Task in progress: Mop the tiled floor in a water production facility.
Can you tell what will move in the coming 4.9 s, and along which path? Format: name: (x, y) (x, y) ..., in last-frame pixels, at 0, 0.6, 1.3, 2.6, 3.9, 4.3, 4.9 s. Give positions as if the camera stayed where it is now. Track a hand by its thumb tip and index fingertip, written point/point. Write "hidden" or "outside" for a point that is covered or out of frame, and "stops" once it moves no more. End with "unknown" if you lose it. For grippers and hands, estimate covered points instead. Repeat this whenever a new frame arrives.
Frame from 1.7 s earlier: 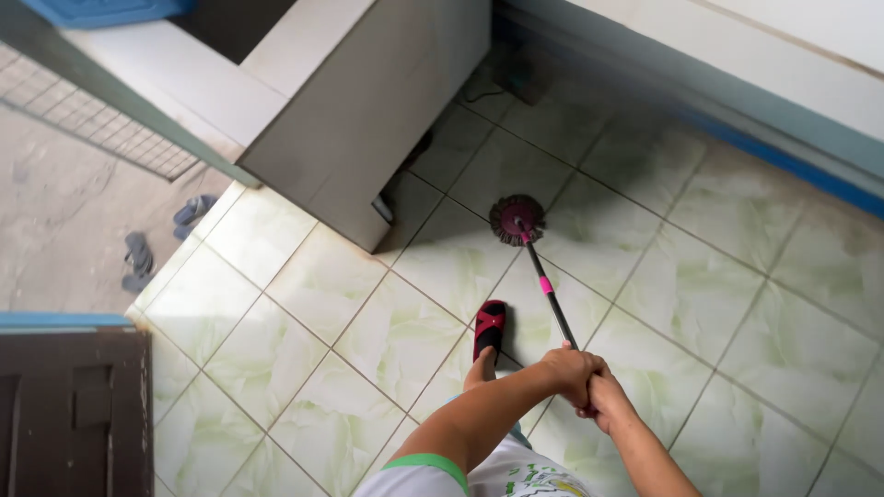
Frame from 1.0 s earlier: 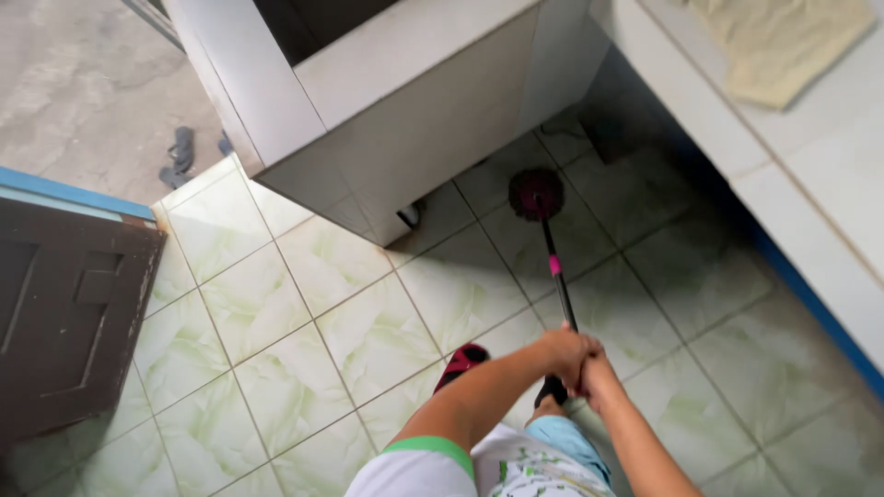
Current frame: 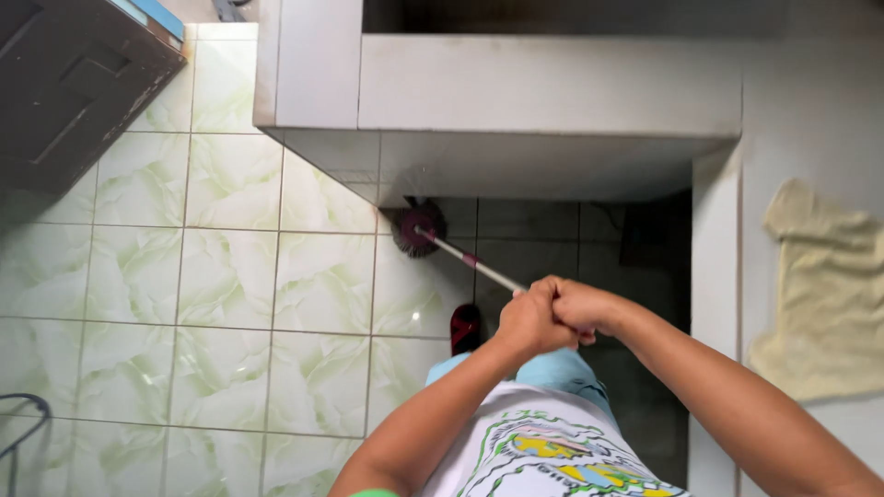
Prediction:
pink spin mop with metal handle: (468, 260) (397, 245) (385, 227) (318, 333) (374, 327) (311, 335) (232, 328)
left hand: (581, 340)/(561, 292) (493, 256)/(465, 233) (481, 230)/(448, 220) (410, 267)/(378, 273) (481, 255)/(443, 246) (416, 279)/(384, 268) (317, 244)/(282, 246)
right hand: (553, 315)/(526, 312) (461, 261)/(457, 264) (444, 243)/(434, 239) (377, 286)/(372, 288) (446, 258)/(441, 266) (385, 286)/(383, 289) (294, 268)/(293, 277)

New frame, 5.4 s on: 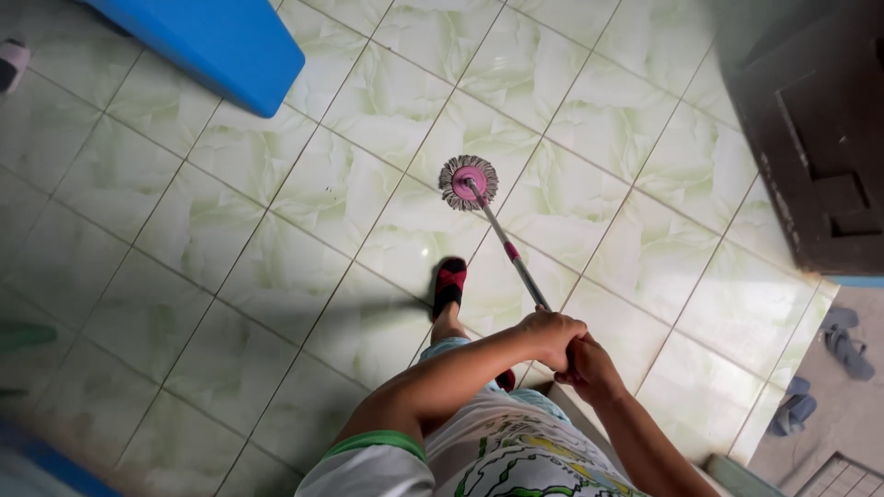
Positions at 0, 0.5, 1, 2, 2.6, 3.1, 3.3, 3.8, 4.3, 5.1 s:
pink spin mop with metal handle: (510, 248) (468, 112) (478, 205) (422, 156) (446, 252) (472, 306) (434, 268) (339, 166) (395, 238) (386, 273)
left hand: (562, 376)/(579, 340) (512, 217)/(523, 185) (543, 325)/(550, 281) (480, 251)/(487, 215) (530, 365)/(531, 315) (574, 410)/(565, 355) (529, 359)/(523, 308) (426, 235)/(417, 194) (504, 317)/(488, 271) (503, 331)/(488, 286)
right hand: (570, 336)/(560, 331) (510, 184)/(505, 179) (531, 282)/(523, 275) (474, 219)/(470, 214) (510, 321)/(497, 310) (553, 367)/(540, 353) (508, 323)/(491, 311) (405, 203)/(399, 201) (476, 292)/(464, 279) (468, 303)/(454, 299)

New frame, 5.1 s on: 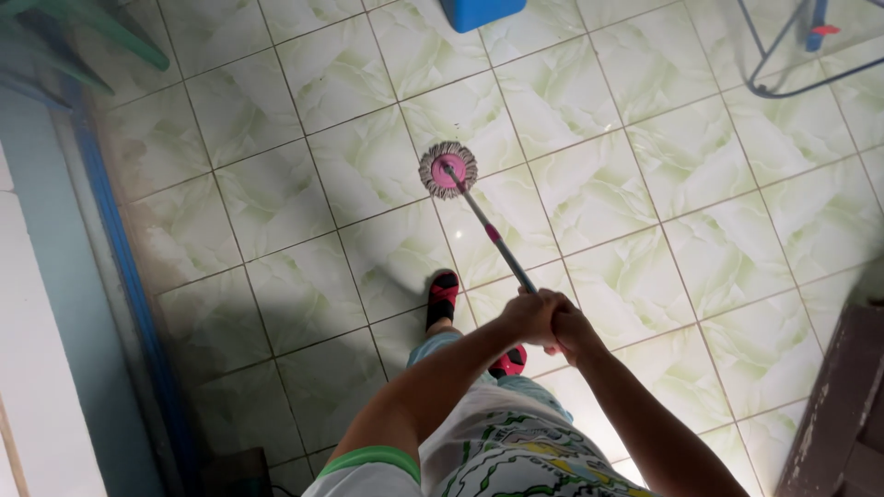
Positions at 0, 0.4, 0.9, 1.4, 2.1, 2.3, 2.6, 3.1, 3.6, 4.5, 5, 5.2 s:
pink spin mop with metal handle: (492, 232) (436, 130) (452, 237) (480, 324) (368, 167) (370, 187) (396, 272) (411, 323) (312, 190) (342, 329) (289, 239) (254, 178)
left hand: (551, 352)/(566, 308) (483, 235)/(495, 199) (508, 359)/(522, 316) (553, 463)/(567, 413) (420, 270)/(430, 230) (423, 294)/(431, 253) (454, 398)/(466, 347) (476, 445)/(492, 397) (360, 287)/(375, 248) (404, 455)/(419, 400) (342, 345)/(355, 301) (303, 275)/(315, 234)
right hand: (539, 308)/(527, 296) (478, 202)/(474, 191) (500, 320)/(496, 303) (550, 409)/(541, 390) (423, 235)/(418, 215) (420, 252)/(418, 241) (453, 355)/(453, 335) (483, 393)/(472, 377) (365, 252)/(358, 241) (395, 409)/(397, 386) (343, 306)/(340, 290) (305, 231)/(301, 229)

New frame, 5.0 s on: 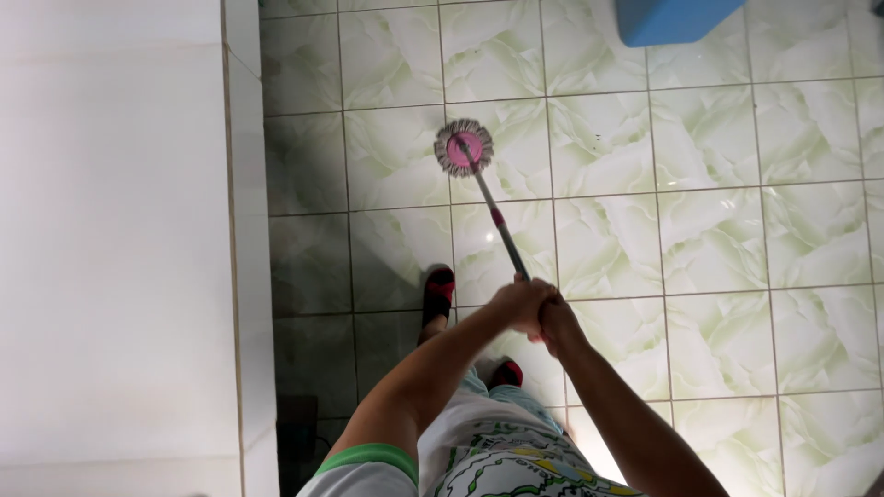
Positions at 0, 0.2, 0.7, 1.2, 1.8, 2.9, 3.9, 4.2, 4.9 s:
pink spin mop with metal handle: (497, 217) (475, 145) (464, 208) (485, 324) (399, 139) (469, 264) (482, 16) (505, 35) (581, 151)
left hand: (534, 340)/(552, 298) (506, 258)/(522, 218) (503, 339)/(518, 291) (546, 468)/(564, 412) (458, 266)/(474, 225) (519, 405)/(541, 359) (509, 137)/(531, 106) (534, 163)/(555, 133) (612, 276)/(637, 246)
right hand: (537, 300)/(532, 282) (510, 213)/(502, 209) (497, 288)/(491, 282) (549, 421)/(537, 391) (445, 197)/(439, 198) (521, 350)/(517, 338) (511, 88)/(504, 89) (539, 106)/(535, 100) (622, 228)/(607, 214)

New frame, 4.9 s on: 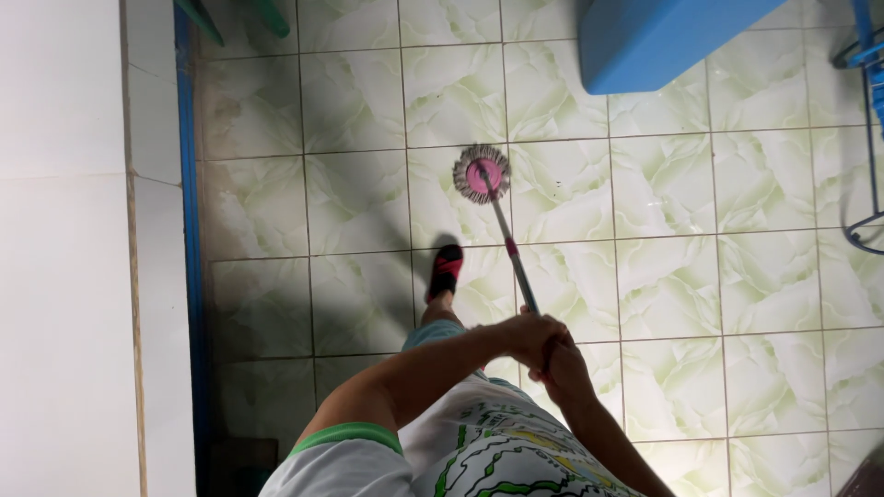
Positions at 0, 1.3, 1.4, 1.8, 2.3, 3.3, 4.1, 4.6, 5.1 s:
pink spin mop with metal handle: (511, 246) (598, 307) (602, 315) (598, 202) (602, 109) (699, 290) (737, 283) (816, 385) (801, 234)
left hand: (537, 374)/(565, 342) (646, 457)/(664, 421) (649, 467)/(668, 428) (633, 324)/(652, 298) (634, 222)/(652, 192) (752, 438)/(771, 411) (794, 412)/(812, 386) outside (816, 339)/(830, 313)
right hand: (543, 334)/(532, 316) (657, 422)/(643, 410) (659, 432)/(648, 417) (637, 287)/(631, 281) (643, 185)/(637, 174) (749, 387)/(740, 375) (788, 379)/(779, 359) (876, 487)/(859, 455) (831, 308)/(818, 293)

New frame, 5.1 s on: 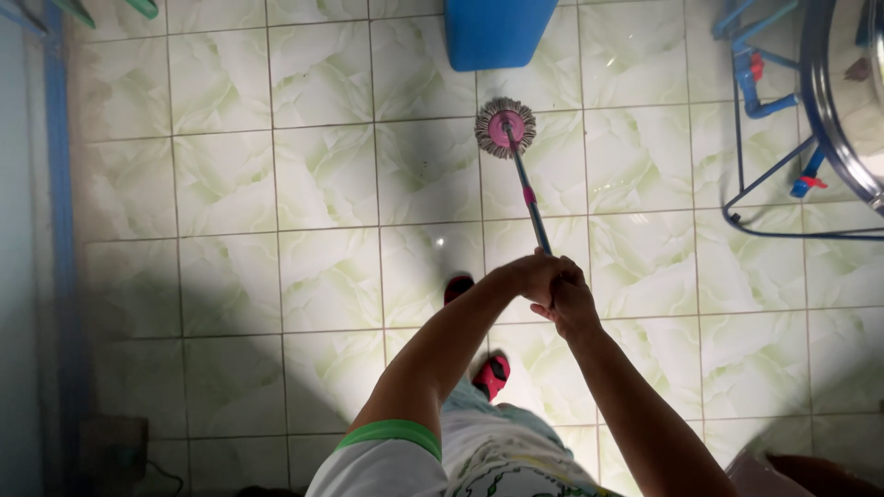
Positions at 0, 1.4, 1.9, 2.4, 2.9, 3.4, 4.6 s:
pink spin mop with metal handle: (529, 195) (606, 229) (614, 193) (660, 263) (693, 282) (692, 153) (764, 218)
left hand: (545, 305)/(566, 278) (630, 345)/(664, 322) (651, 328)/(674, 298) (706, 427)/(738, 404) (732, 407)/(769, 389) (723, 276)/(747, 252) (842, 361)/(852, 334)
right hand: (547, 271)/(541, 255) (642, 315)/(629, 299) (665, 285)/(657, 278) (709, 362)/(700, 356) (749, 386)/(738, 374) (739, 237)/(733, 228) (819, 335)/(807, 326)

